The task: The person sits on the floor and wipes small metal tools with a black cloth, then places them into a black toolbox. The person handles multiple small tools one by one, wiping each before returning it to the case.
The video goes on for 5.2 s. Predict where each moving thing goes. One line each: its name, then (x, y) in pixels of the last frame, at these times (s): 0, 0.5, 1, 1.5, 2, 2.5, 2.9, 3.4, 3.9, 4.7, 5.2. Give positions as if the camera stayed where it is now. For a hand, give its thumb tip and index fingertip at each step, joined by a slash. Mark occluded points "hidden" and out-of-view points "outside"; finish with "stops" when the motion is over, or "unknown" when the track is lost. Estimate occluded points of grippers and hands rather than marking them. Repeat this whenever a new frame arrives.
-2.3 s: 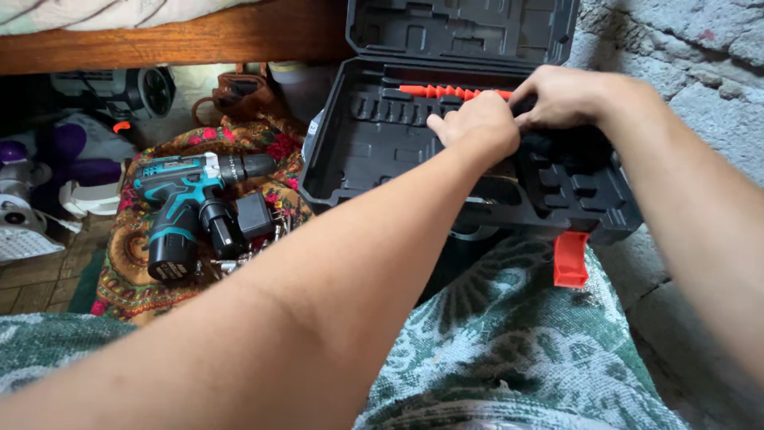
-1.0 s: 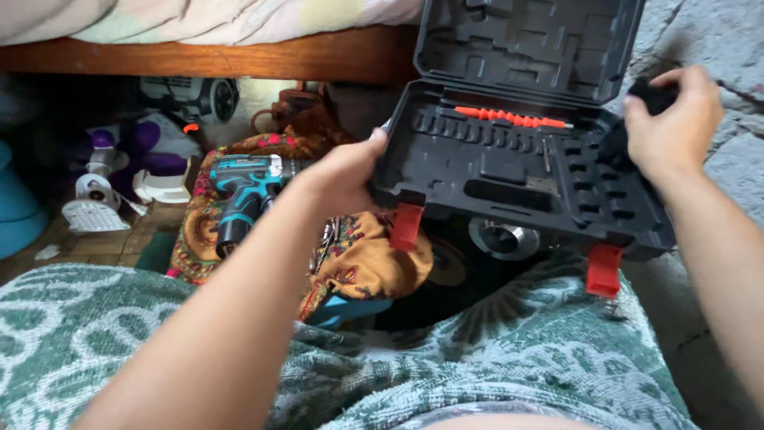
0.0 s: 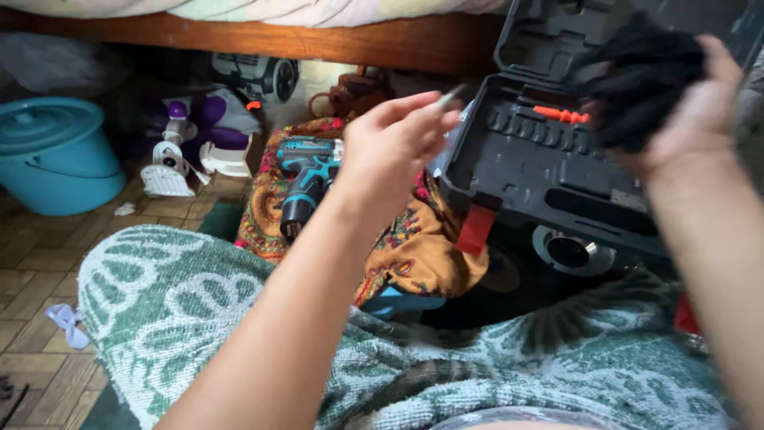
black cloth: (642, 84) (562, 135) (589, 129) (613, 123) (617, 121) (595, 147) (606, 126) (617, 156) (734, 223) (696, 237) (745, 196)
black plastic toolbox: (585, 161) (585, 161) (585, 161) (585, 161) (585, 161) (585, 161) (585, 161) (585, 161) (557, 159) (545, 154) (555, 156)
small metal socket: (450, 97) hidden hidden hidden hidden hidden hidden hidden hidden hidden (704, 227)
left hand: (429, 113)/(432, 102) (521, 125)/(515, 136) (542, 135)/(544, 133) (546, 135)/(527, 104) (547, 136)/(548, 89) (545, 130)/(531, 102) (541, 120)/(537, 125) (558, 70)/(548, 66) (696, 202)/(709, 192) (683, 224)/(689, 211) (602, 110)/(645, 70)
right hand: (686, 31)/(625, 36) (531, 70)/(539, 120) (550, 86)/(557, 116) (565, 79)/(575, 107) (555, 93)/(565, 110) (597, 72)/(587, 88) (549, 89)/(556, 117) (624, 84)/(641, 89) (739, 202)/(714, 205) (673, 216)/(653, 205) (687, 211)/(658, 195)

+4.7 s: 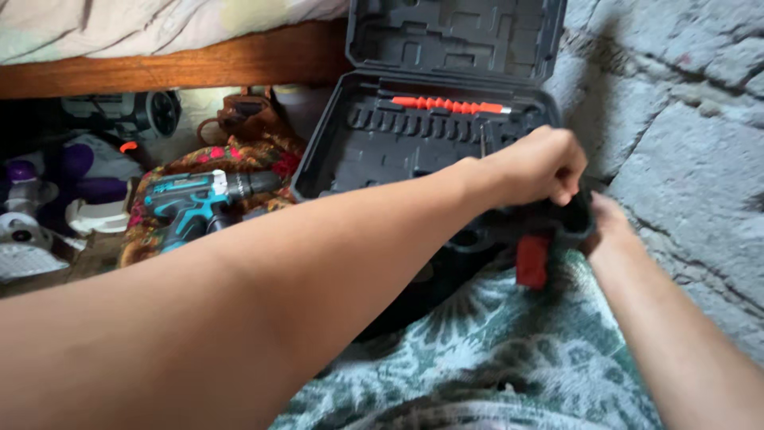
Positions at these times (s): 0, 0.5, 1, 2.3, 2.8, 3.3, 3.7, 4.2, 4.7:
black cloth: (581, 205) (608, 161) (649, 92) (341, 82) (392, 99) (404, 116) (370, 124) (343, 148) (350, 141)
black plastic toolbox: (444, 149) (449, 153) (420, 197) stops
small metal socket: hidden hidden hidden hidden hidden (389, 128) (352, 141) (312, 103) (318, 102)
left hand: (564, 199)/(566, 186) (475, 104)/(503, 61) (206, 207)/(212, 204) (342, 109)/(336, 110) (364, 92)/(362, 98) (375, 113)/(385, 129) (346, 125)/(350, 136) (289, 91)/(303, 101) (307, 108)/(305, 110)
right hand: (568, 185)/(550, 178) (578, 179)/(552, 168) (653, 69)/(610, 59) (331, 73)/(349, 68) (365, 67)/(363, 58) (389, 92)/(388, 99) (347, 101)/(349, 99) (330, 104)/(314, 74) (347, 90)/(314, 86)

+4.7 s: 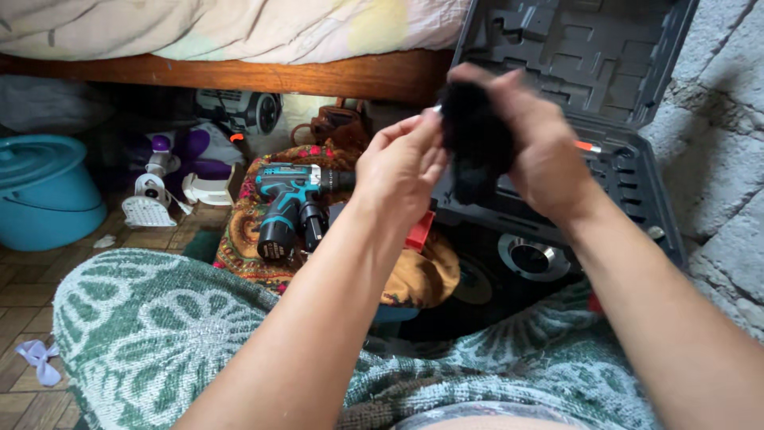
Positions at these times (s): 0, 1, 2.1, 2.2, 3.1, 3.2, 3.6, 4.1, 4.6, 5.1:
black cloth: (475, 137) (696, 173) (645, 184) (650, 176) hidden hidden hidden (624, 103) (572, 95) (479, 126)
black plastic toolbox: (540, 185) (540, 185) (534, 159) (546, 157) (537, 154) (538, 153) (535, 152) (523, 157) stops
small metal socket: (436, 110) (584, 162) (621, 205) (625, 197) (607, 172) (611, 172) (604, 180) (586, 178) stops
left hand: (428, 114)/(422, 116) (584, 169)/(577, 161) (612, 264)/(611, 197) (623, 253)/(614, 194) (591, 179)/(591, 168) (592, 179)/(597, 166) (588, 187)/(593, 188) (506, 133)/(540, 109) (316, 262)/(319, 253) (377, 139)/(384, 134)
right hand: (485, 97)/(456, 92) (746, 126)/(723, 126) (624, 169)/(634, 178) (625, 166)/(634, 171) (619, 154)/(622, 159) (622, 153)/(624, 159) (622, 158)/(622, 168) (660, 59)/(701, 44) (586, 70)/(563, 61) (484, 106)/(467, 103)

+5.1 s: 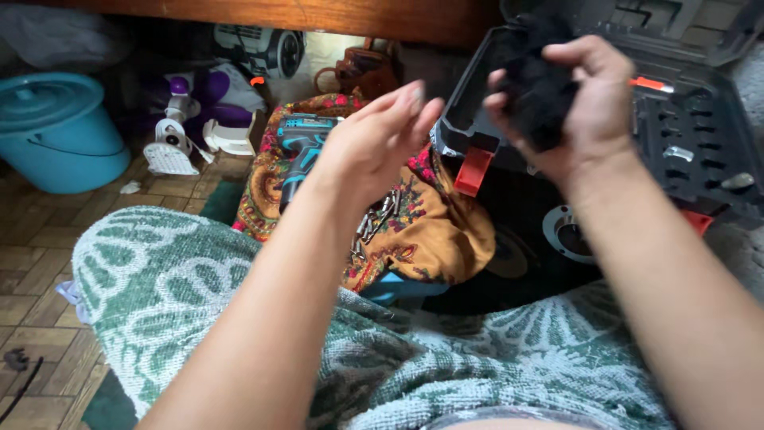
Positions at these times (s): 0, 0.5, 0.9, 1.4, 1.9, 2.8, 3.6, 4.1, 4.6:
black cloth: (537, 81) (531, 91) (527, 123) (527, 113) (536, 110) (474, 266) (753, 173) (728, 153) outside
black plastic toolbox: (597, 125) (597, 125) (597, 125) (597, 125) (597, 125) (597, 125) (597, 125) (623, 109) (591, 120)
small metal socket: (418, 96) (470, 83) (519, 72) (504, 39) (511, 62) (715, 119) hidden hidden (660, 150)
left hand: (407, 98)/(415, 92) (489, 100)/(481, 110) (509, 61)/(511, 64) (507, 43)/(500, 49) (523, 66)/(505, 54) (725, 117)/(728, 91) (659, 155)/(686, 156) (647, 157)/(673, 161) (541, 42)/(567, 25)
right hand: (549, 54)/(524, 51) (502, 49)/(509, 64) (537, 36)/(519, 46) (560, 42)/(533, 50) (546, 49)/(534, 54) (449, 210)/(443, 210) outside/(746, 136) (732, 137)/(697, 146) outside

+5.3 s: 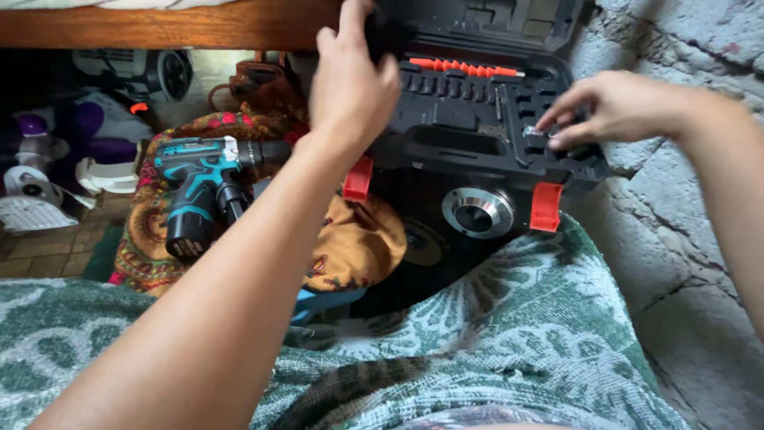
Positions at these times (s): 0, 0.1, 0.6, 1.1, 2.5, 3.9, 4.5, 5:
black cloth: (384, 36) (381, 66) (381, 105) (382, 106) (505, 35) (295, 158) (349, 159) (348, 161)
small metal socket: (554, 139) (558, 136) (558, 138) (568, 156) stops
left hand: (388, 59)/(372, 8) (376, 91)/(365, 43) (382, 123)/(370, 80) (381, 123)/(370, 81) unknown
right hand: (560, 141)/(554, 126) (564, 138)/(562, 128) (574, 139)/(579, 130) (566, 130)/(547, 125) outside (303, 141)/(285, 112) (353, 143)/(345, 123) (348, 155)/(337, 128)

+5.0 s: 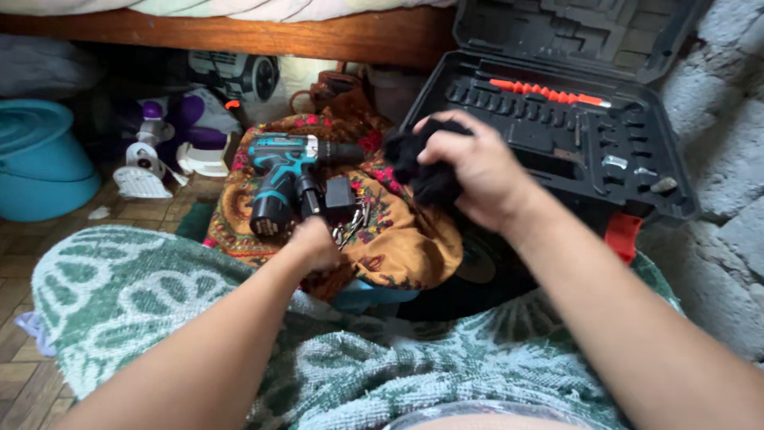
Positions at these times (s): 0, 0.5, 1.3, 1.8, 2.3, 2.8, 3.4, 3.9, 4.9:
black cloth: (425, 161) (424, 141) (446, 121) (448, 151) (467, 107) (486, 108) (492, 103) (510, 105) (528, 108)
small metal socket: hidden (356, 161) (386, 150) (409, 142) (428, 118) (450, 91) (465, 94) (486, 73) hidden
left hand: (341, 257)/(325, 245) (359, 164)/(348, 175) (420, 92)/(434, 110) (419, 139)/(421, 148) (432, 101)/(447, 99) (437, 88)/(440, 96) (456, 100)/(453, 107) (481, 73)/(470, 92) (512, 68)/(527, 70)
right hand: (426, 156)/(418, 131) (426, 123)/(415, 101) (455, 77)/(435, 78) (430, 129)/(430, 132) (466, 104)/(462, 87) (473, 66)/(467, 76) (477, 47)/(472, 75) (507, 42)/(498, 44) (526, 47)/(508, 76)

